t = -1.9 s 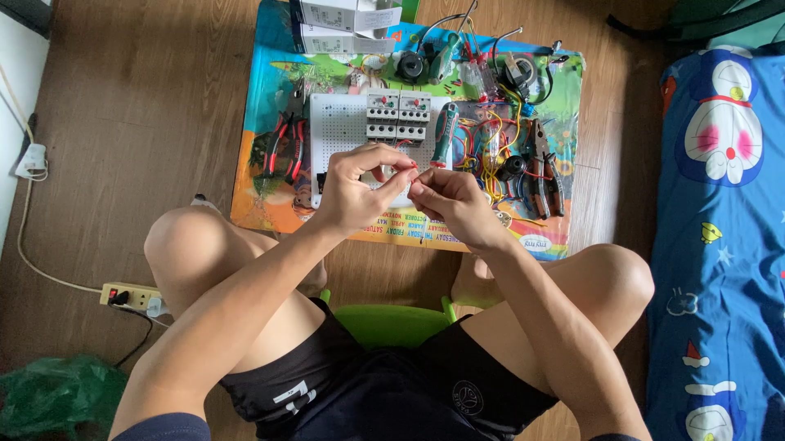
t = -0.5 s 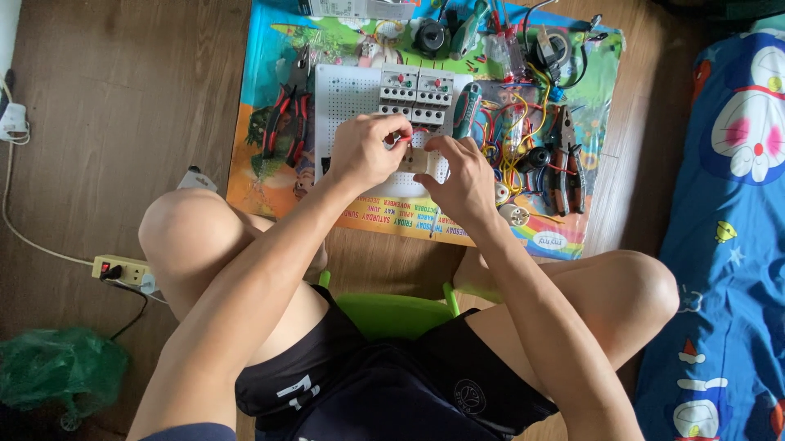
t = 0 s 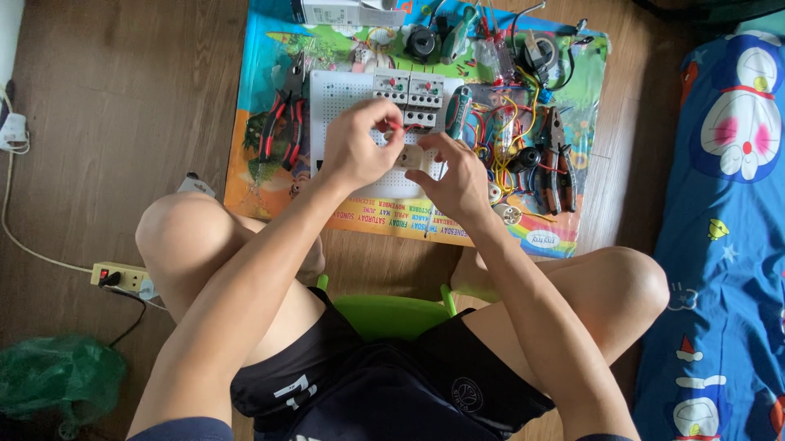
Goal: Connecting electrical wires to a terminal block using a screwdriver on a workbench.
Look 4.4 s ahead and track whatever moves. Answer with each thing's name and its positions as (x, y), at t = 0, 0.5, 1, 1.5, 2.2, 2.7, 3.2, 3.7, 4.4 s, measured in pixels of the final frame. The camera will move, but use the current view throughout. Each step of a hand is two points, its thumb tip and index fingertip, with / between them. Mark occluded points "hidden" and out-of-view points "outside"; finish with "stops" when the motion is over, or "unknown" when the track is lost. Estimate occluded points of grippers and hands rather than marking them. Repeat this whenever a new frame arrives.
green and red screwdriver: (453, 132) (453, 132) (453, 132) (464, 139) (617, 130) (609, 132) (602, 136) (599, 141) (598, 145)
small white terminal box with red lead: (416, 159) (421, 148) (413, 145) (411, 150) (430, 172) (430, 174) (429, 176) (429, 180) (431, 186)
short red wire: (395, 125) (370, 123) (349, 121) (349, 121) (389, 139) (390, 143) (389, 143) (392, 148) (395, 151)
left hand: (402, 127)/(403, 131) (386, 139)/(377, 162) (407, 162)/(351, 157) (403, 170)/(350, 159) (428, 192)/(398, 174) (432, 196)/(416, 172) (431, 196)/(426, 160) (434, 204)/(427, 171) (434, 210)/(426, 176)
right hand: (410, 174)/(419, 145) (426, 167)/(444, 128) (466, 122)/(461, 135) (453, 149)/(469, 129) (603, 137)/(691, 88) (597, 137)/(680, 92) (594, 141)/(683, 94) (604, 148)/(725, 96) (705, 144)/(742, 76)

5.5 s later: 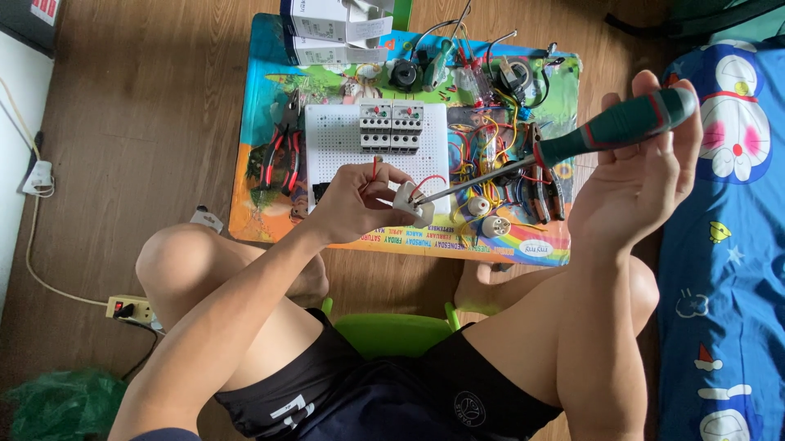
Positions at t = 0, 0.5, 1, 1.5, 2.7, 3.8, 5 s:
left hand: (413, 219)/(386, 206) (412, 218)/(369, 200) (413, 223)/(400, 203) (415, 224)/(414, 201) stops
right hand: (661, 144)/(679, 91) (652, 143)/(703, 91) (648, 136)/(702, 88) (655, 139)/(692, 93) (647, 139)/(688, 89) (657, 141)/(683, 87) (644, 128)/(676, 82)

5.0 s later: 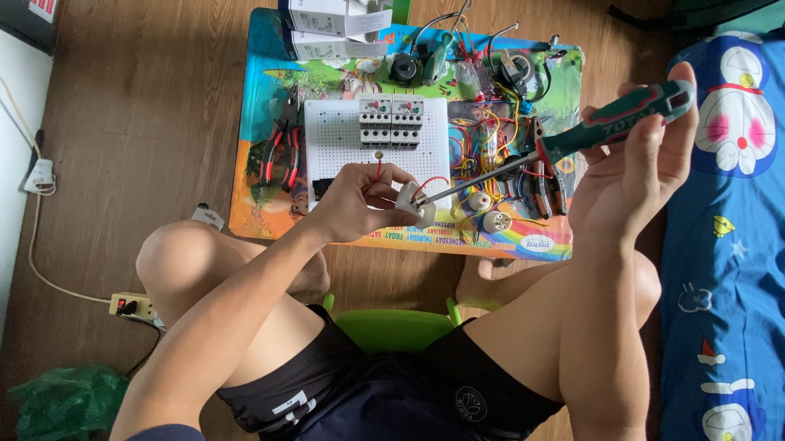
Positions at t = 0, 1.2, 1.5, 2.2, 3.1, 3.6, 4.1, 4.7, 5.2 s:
green and red screwdriver: (561, 143) (423, 143) (422, 145) (413, 139) stops
small white terminal box with red lead: (416, 203) (390, 156) (390, 156) (404, 153) (401, 180) (397, 188) (397, 184) (408, 191) (408, 186)
short red wire: (379, 169) (350, 144) (345, 143) (343, 140) (355, 166) (370, 174) (376, 176) (359, 149) (375, 146)
left hand: (416, 224)/(417, 196) (387, 172)/(350, 171) (390, 173)/(347, 173) (385, 150)/(350, 173) (378, 165)/(369, 166) (372, 165)/(362, 169) (377, 164)/(366, 168) (368, 144)/(359, 148) (375, 144)/(362, 149)
right hand: (648, 121)/(680, 73) (429, 128)/(456, 102) (433, 136)/(449, 112) (408, 175)/(415, 131) (403, 200)/(401, 153) (402, 201)/(396, 160) (402, 200)/(398, 160) (408, 215)/(412, 174) (409, 215)/(415, 168)

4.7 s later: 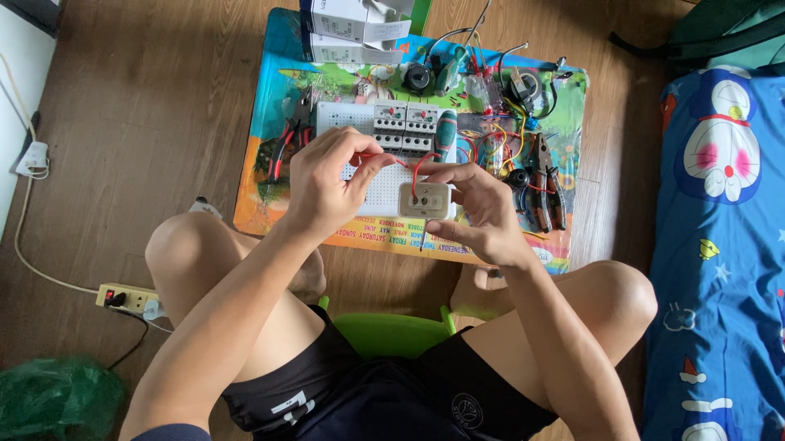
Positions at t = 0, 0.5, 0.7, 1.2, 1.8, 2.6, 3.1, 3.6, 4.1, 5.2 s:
short red wire: (383, 157) (397, 155) (399, 152) (399, 173) (409, 183) (412, 184) (413, 186) (412, 189) (408, 197) (411, 196)
left hand: (392, 152)/(382, 156) (397, 153)/(384, 157) (397, 152)/(388, 156) (394, 170)/(385, 170) (409, 180)/(398, 183) (412, 183)/(401, 187) (416, 185)/(404, 191) (415, 187)/(405, 193) (409, 193)/(397, 194) (417, 189)/(416, 188)

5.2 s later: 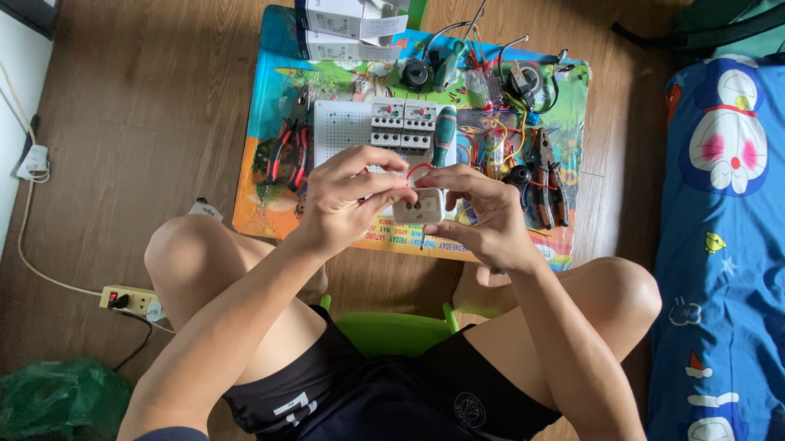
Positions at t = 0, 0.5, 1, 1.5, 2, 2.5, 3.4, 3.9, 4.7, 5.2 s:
green and red screwdriver: (442, 156) (442, 156) (442, 156) (442, 156) (442, 156) (439, 155) (562, 150) (548, 152) (547, 152) (534, 157)
small white terminal box with red lead: (418, 206) (424, 203) (425, 206) (431, 204) (428, 189) (408, 149) (422, 185) (426, 191) stops
short red wire: (408, 196) (415, 190) (417, 194) (423, 194) (420, 157) (390, 119) hidden hidden hidden hidden
left hand: (414, 189)/(413, 188) (409, 197)/(421, 186) (421, 245)/(423, 185) (436, 232)/(444, 163) (420, 214)/(430, 164) (413, 165)/(410, 119) (420, 203)/(416, 173) (423, 208)/(419, 179) (425, 212)/(417, 185) (420, 215)/(413, 190)
right hand: (422, 230)/(425, 182) (425, 228)/(427, 182) (426, 234)/(430, 183) (428, 231)/(433, 177) (429, 214)/(444, 165) (425, 164)/(457, 143) (569, 147)/(716, 108) (545, 145)/(693, 109) (542, 150)/(686, 109) (577, 157)/(655, 107)

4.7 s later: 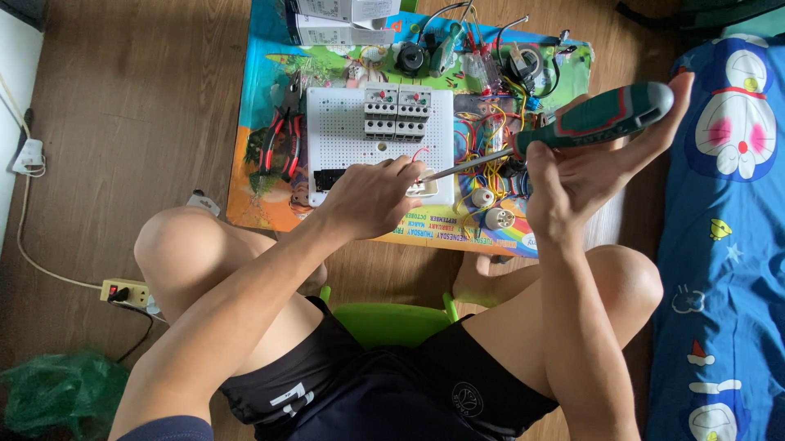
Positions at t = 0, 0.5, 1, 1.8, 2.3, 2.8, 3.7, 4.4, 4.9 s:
green and red screwdriver: (541, 140) (526, 144) (531, 151) (521, 148) stops
left hand: (419, 204)/(411, 176) (415, 206)/(407, 181) (413, 208)/(408, 182) (410, 208)/(406, 183) (410, 206)/(409, 177) (408, 206)/(407, 180) (410, 208)/(402, 189) stops
right hand: (537, 137)/(689, 91) (573, 145)/(655, 89) (564, 141)/(684, 94) (572, 142)/(630, 98) (582, 143)/(632, 97) (597, 139)/(631, 98) (586, 146)/(629, 97) stops

